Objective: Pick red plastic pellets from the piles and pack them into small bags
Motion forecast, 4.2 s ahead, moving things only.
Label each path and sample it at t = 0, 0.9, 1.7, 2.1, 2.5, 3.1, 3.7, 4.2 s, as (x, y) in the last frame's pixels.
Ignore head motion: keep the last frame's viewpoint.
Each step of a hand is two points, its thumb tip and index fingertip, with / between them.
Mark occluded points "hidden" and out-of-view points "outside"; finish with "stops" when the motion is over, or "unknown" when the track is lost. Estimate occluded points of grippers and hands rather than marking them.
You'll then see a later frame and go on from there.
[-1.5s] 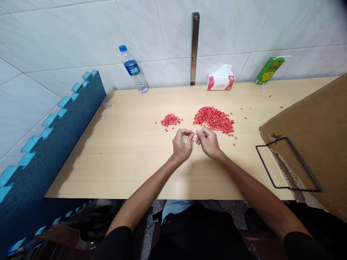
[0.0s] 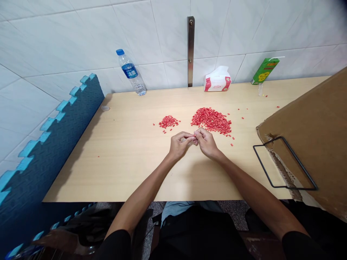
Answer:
small clear plastic bag: (194, 137) (193, 138) (193, 135) (164, 123) hidden hidden hidden hidden
left hand: (195, 138)/(194, 138) (195, 138)/(194, 140) (190, 135)/(191, 135) (167, 120)/(168, 120) (178, 126)/(179, 125) (188, 135)/(188, 133) (192, 138)/(191, 140) (188, 133)/(190, 135)
right hand: (195, 132)/(195, 138) (194, 132)/(195, 139) (196, 131)/(195, 134) (209, 125)/(207, 126) (199, 127)/(201, 125) (196, 124)/(195, 125) (202, 122)/(201, 120) (201, 129)/(198, 127)

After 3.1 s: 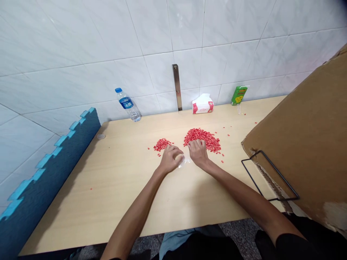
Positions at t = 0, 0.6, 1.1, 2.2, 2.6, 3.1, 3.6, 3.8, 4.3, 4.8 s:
red plastic pellet: hidden (194, 142) (191, 148) (185, 157) (184, 157) (185, 156) (186, 157) stops
left hand: (183, 157)/(183, 154) (186, 160)/(186, 161) (183, 155)/(184, 156) (183, 157)/(184, 159) (183, 157)/(183, 157) (183, 157)/(185, 156) stops
right hand: (189, 146)/(189, 146) (194, 144)/(193, 142) (193, 150)/(190, 148) (186, 158)/(184, 158) (185, 159)/(182, 158) (185, 157)/(184, 158) (187, 155)/(187, 155) stops

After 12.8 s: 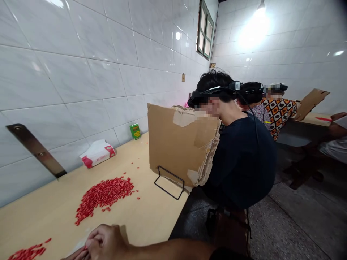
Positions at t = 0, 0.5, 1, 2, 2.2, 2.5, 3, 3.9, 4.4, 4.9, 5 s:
right hand: (86, 249)/(84, 245) (83, 251)/(87, 248) (89, 248)/(90, 249) stops

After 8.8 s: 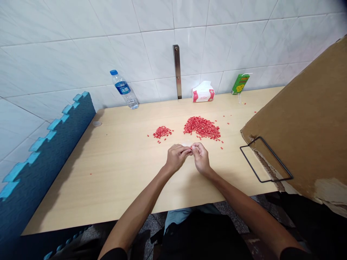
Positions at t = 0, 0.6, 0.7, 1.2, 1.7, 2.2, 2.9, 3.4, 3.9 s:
red plastic pellet: (191, 148) (191, 148) (191, 148) (192, 147) (159, 135) hidden hidden hidden hidden
small clear plastic bag: (191, 148) (191, 148) (191, 148) (191, 147) (159, 135) hidden hidden hidden hidden
red plastic pellet: hidden hidden hidden hidden hidden hidden (198, 137) (190, 141) (190, 140)
left hand: (190, 150)/(192, 151) (190, 150)/(192, 151) (190, 150)/(192, 151) (191, 151)/(192, 149) (163, 134)/(163, 134) (177, 144)/(174, 139) (183, 145)/(187, 146) (183, 147)/(184, 142) (179, 146)/(183, 144)
right hand: (193, 147)/(191, 148) (192, 147)/(191, 148) (192, 147)/(191, 148) (193, 147)/(192, 147) (206, 141)/(206, 141) (199, 140)/(201, 139) (197, 138)/(197, 139) (190, 143)/(191, 142) (192, 140)/(192, 139)

